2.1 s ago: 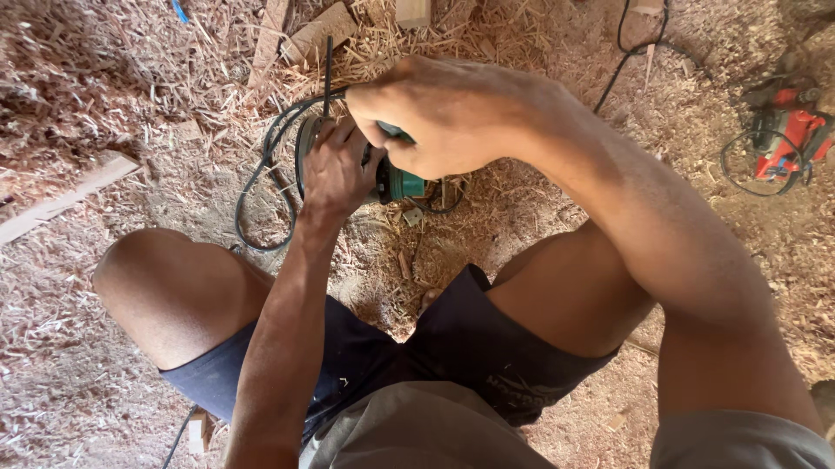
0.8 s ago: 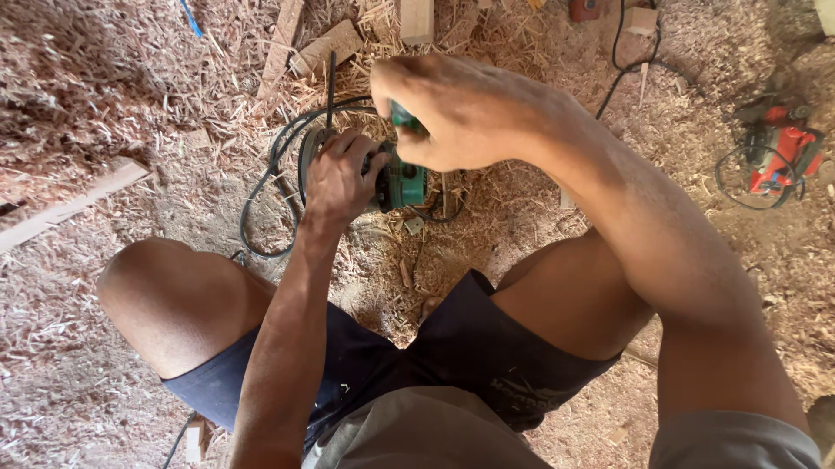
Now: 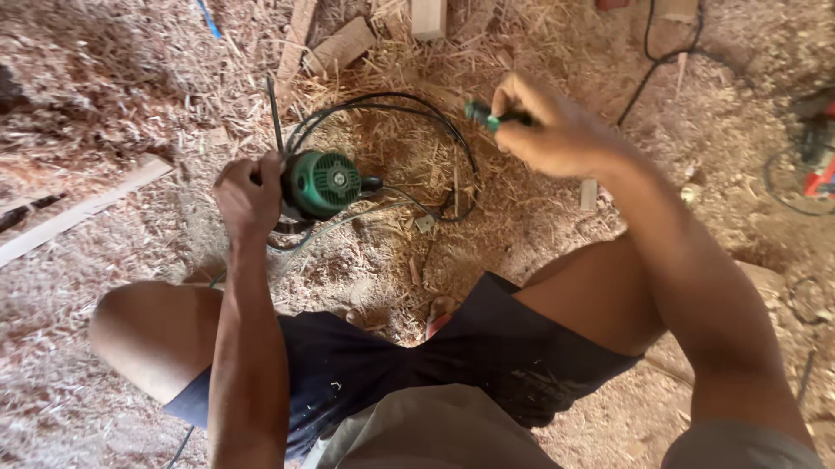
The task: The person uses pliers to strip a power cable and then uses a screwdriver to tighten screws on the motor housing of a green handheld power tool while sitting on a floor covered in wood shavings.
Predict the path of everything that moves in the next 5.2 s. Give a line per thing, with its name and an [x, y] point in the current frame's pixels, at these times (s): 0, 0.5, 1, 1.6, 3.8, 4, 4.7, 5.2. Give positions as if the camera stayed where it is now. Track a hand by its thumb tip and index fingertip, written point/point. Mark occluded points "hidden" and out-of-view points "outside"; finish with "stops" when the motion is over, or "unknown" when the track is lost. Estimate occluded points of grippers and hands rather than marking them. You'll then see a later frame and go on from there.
green electric router: [313, 185] [337, 222] [366, 274] [372, 256] [349, 219] [334, 201] [357, 207] [367, 212]
green-handled screwdriver: [478, 112] [390, 174] [401, 220] [388, 279] hidden [468, 48] [462, 219] [449, 202]
left hand: [268, 155]/[265, 182] [302, 200]/[303, 209] [339, 220]/[337, 228] [372, 202]/[363, 204] [371, 261]/[359, 242] [366, 242]/[350, 234] [376, 256]/[360, 240] [399, 264]/[385, 239]
right hand: [496, 138]/[497, 120] [396, 221]/[410, 215] [383, 249]/[377, 248] [394, 245]/[370, 255] unknown

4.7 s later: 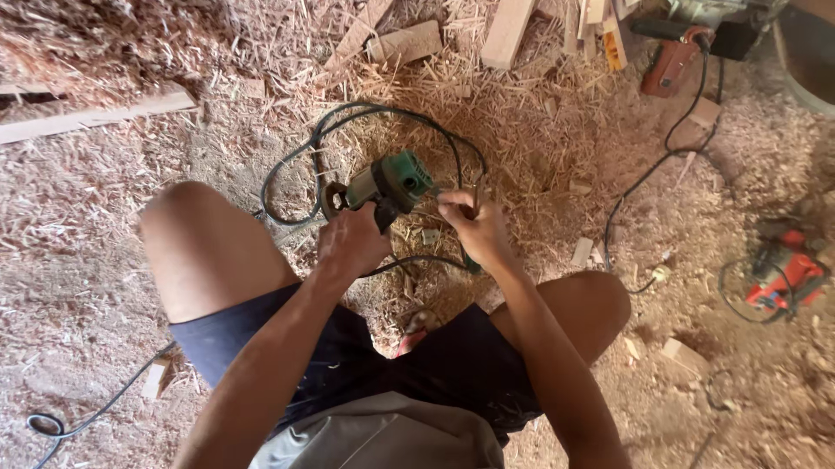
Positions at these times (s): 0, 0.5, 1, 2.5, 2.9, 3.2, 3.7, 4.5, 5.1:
green electric router: [381, 186] [388, 194] [387, 194] [387, 194] [389, 192] [389, 192] [391, 194] [392, 184] [399, 175]
green-handled screwdriver: [472, 229] [464, 210] [463, 195] [461, 200] [476, 209] hidden hidden [465, 203] [593, 91]
left hand: [384, 236]/[372, 216] [402, 250]/[394, 224] [397, 247]/[394, 218] [397, 246]/[395, 218] [395, 249]/[395, 219] [398, 249]/[396, 219] [403, 251]/[398, 219] [408, 239]/[396, 206] [409, 229]/[400, 198]
right hand: [445, 208]/[443, 201] [436, 202]/[441, 194] [434, 195]/[435, 192] [433, 198]/[438, 184] [431, 197]/[438, 191] [434, 201]/[438, 191] [432, 203]/[438, 188] [432, 183]/[438, 184] unknown

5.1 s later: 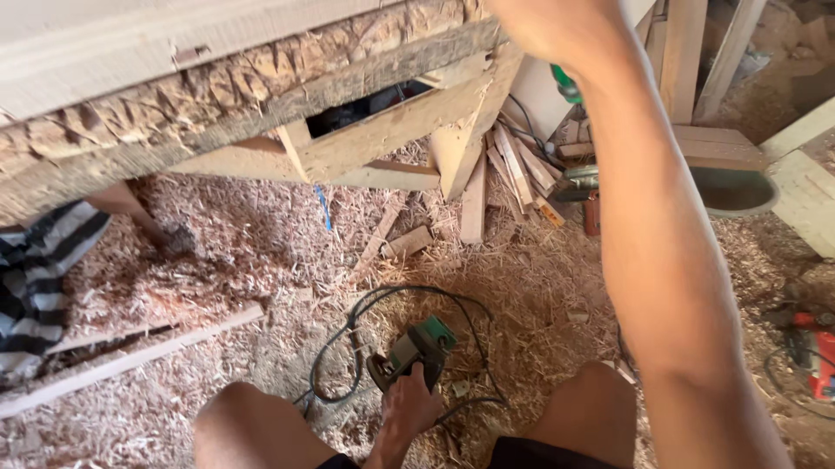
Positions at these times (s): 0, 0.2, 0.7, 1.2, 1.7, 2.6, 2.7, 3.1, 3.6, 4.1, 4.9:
green-handled screwdriver: [508, 261] [524, 211] [594, 2] [524, 209] [483, 370] [481, 371] [468, 376] stops
left hand: [431, 395]/[418, 372] [430, 394]/[418, 373] [431, 395]/[418, 373] [430, 391]/[416, 364] [430, 406]/[415, 380] [425, 406]/[416, 385] [425, 406]/[416, 385] [424, 405]/[416, 384] [427, 403]/[419, 384] [431, 396]/[416, 368] [435, 377]/[413, 358]

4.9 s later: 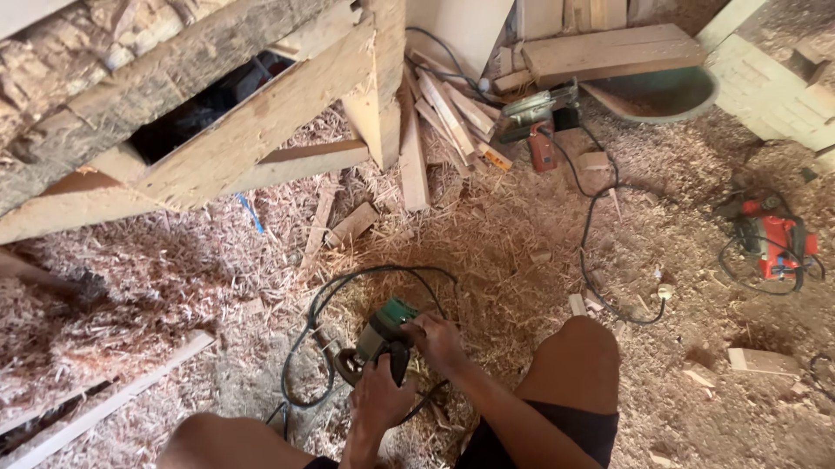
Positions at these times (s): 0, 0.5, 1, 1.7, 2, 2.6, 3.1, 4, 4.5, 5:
green electric router: [381, 340] [386, 355] [392, 357] [397, 361] [400, 369] [405, 378] [405, 376] [408, 380] stops
green-handled screwdriver: [445, 365] [443, 369] [442, 373] [462, 346] [469, 345] [456, 383] [452, 372] [440, 362] [433, 365] [431, 367]
left hand: [412, 373]/[387, 358] [396, 335]/[385, 304] [400, 332]/[404, 303] [414, 333]/[416, 318] [416, 345]/[420, 332] [420, 351]/[424, 336] [420, 350]/[425, 335] [422, 353]/[428, 343] [420, 357]/[429, 343] [423, 358]/[425, 330]
right hand: [408, 328]/[415, 330] [403, 323]/[415, 339] [408, 314]/[417, 346] [459, 311]/[465, 305] [472, 367]/[481, 347] [459, 402]/[464, 377] [459, 391]/[461, 369] [444, 379]/[438, 366] [437, 385]/[437, 366] [436, 393]/[440, 361]

